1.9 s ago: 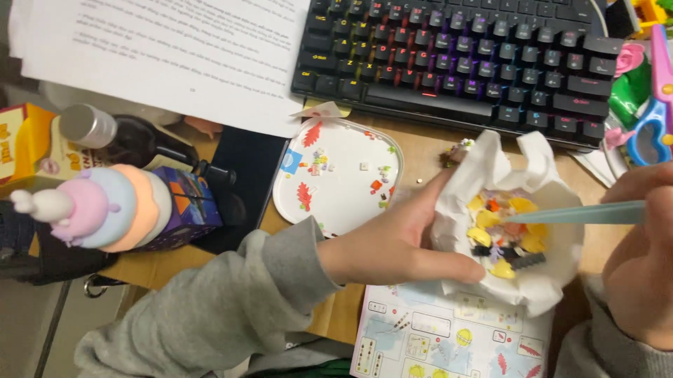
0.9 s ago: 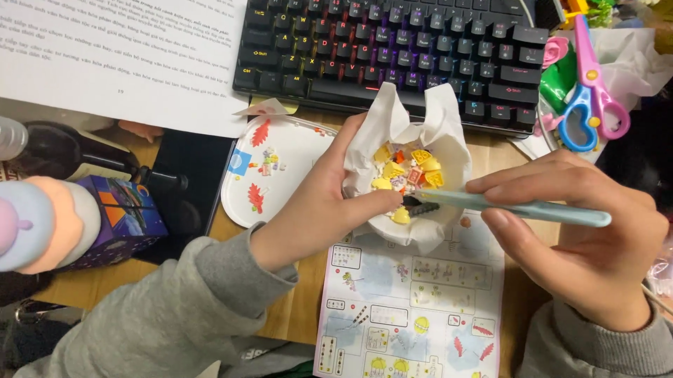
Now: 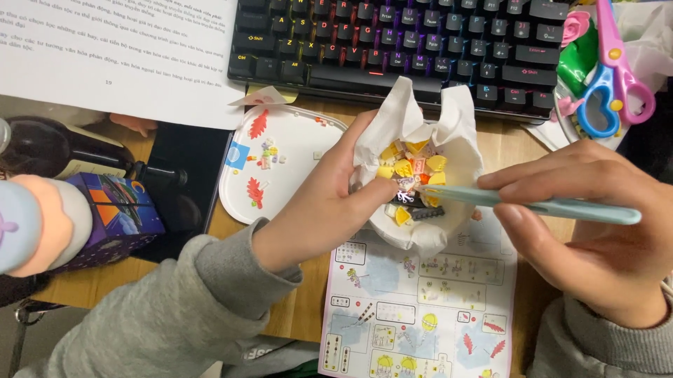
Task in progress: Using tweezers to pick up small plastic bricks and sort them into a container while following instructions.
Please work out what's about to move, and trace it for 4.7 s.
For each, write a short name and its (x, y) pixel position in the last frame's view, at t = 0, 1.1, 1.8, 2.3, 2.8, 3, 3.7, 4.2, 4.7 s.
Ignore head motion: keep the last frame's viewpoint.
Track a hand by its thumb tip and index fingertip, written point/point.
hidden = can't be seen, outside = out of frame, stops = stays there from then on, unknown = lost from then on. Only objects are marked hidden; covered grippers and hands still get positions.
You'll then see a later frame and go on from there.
white tissue-lined bowl of small bricks: (416, 175) (417, 182) (344, 89) (341, 92) (394, 162) (400, 159) (409, 173) stops
light blue tweezers: (529, 203) (505, 208) (570, 182) (508, 171) (558, 190) (568, 195) (537, 211) (522, 199) (504, 221)
left hand: (402, 177)/(414, 117) (409, 184)/(419, 130) (336, 107)/(318, 42) (327, 101)/(309, 41) (369, 165)/(390, 91) (383, 174)/(397, 97) (398, 181)/(412, 109) (402, 182)/(413, 111) (387, 178)/(415, 128)
right hand: (495, 203)/(510, 195) (473, 204)/(484, 202) (567, 170)/(576, 171) (484, 163)/(494, 168) (584, 187)/(586, 172) (601, 201)/(597, 183) (506, 203)/(514, 198) (488, 194)/(503, 186) (472, 215)/(482, 216)

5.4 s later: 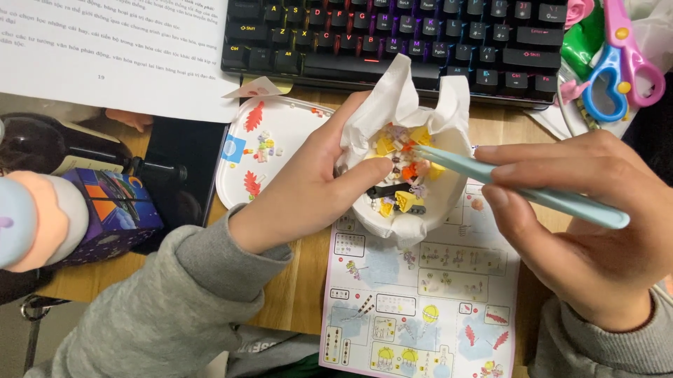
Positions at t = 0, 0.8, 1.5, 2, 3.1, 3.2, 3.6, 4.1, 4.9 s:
white tissue-lined bowl of small bricks: (405, 164) (404, 164) (407, 174) (408, 175) (406, 174) (407, 174) (407, 178) (352, 99) (314, 73)
light blue tweezers: (519, 185) (499, 177) (497, 176) (506, 177) (510, 171) (507, 171) (500, 169) (561, 162) (545, 156)
left hand: (393, 160)/(406, 97) (382, 167)/(408, 113) (385, 177)/(410, 123) (385, 178)/(413, 118) (383, 174)/(415, 121) (384, 175)/(416, 119) (384, 176)/(418, 121) (337, 110)/(336, 49) (292, 79)/(271, 21)
right hand: (488, 178)/(502, 171) (477, 176)/(480, 181) (472, 172)/(482, 174) (480, 173)/(488, 171) (476, 167)/(492, 158) (473, 169)/(489, 158) (474, 170)/(489, 153) (560, 154)/(556, 150) (510, 145)/(521, 148)

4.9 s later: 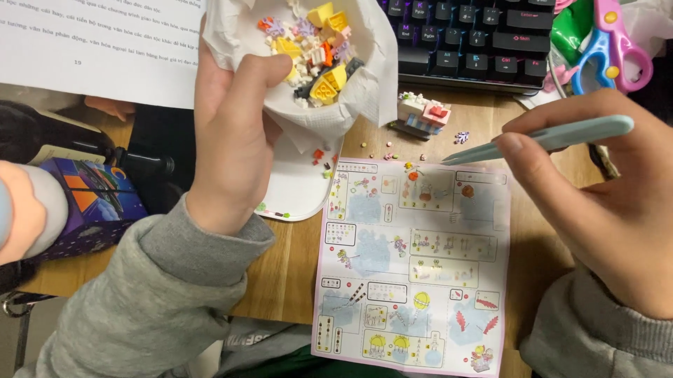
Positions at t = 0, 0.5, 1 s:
white tissue-lined bowl of small bricks: (304, 58) (294, 41) (301, 34)
light blue tweezers: (538, 142) (531, 158) (486, 186)
left hand: (281, 64)/(258, 2) (272, 59)/outside (277, 71)/outside
right hand: (504, 130)/(515, 133) (504, 161)/(504, 150) (507, 223)/(478, 199)

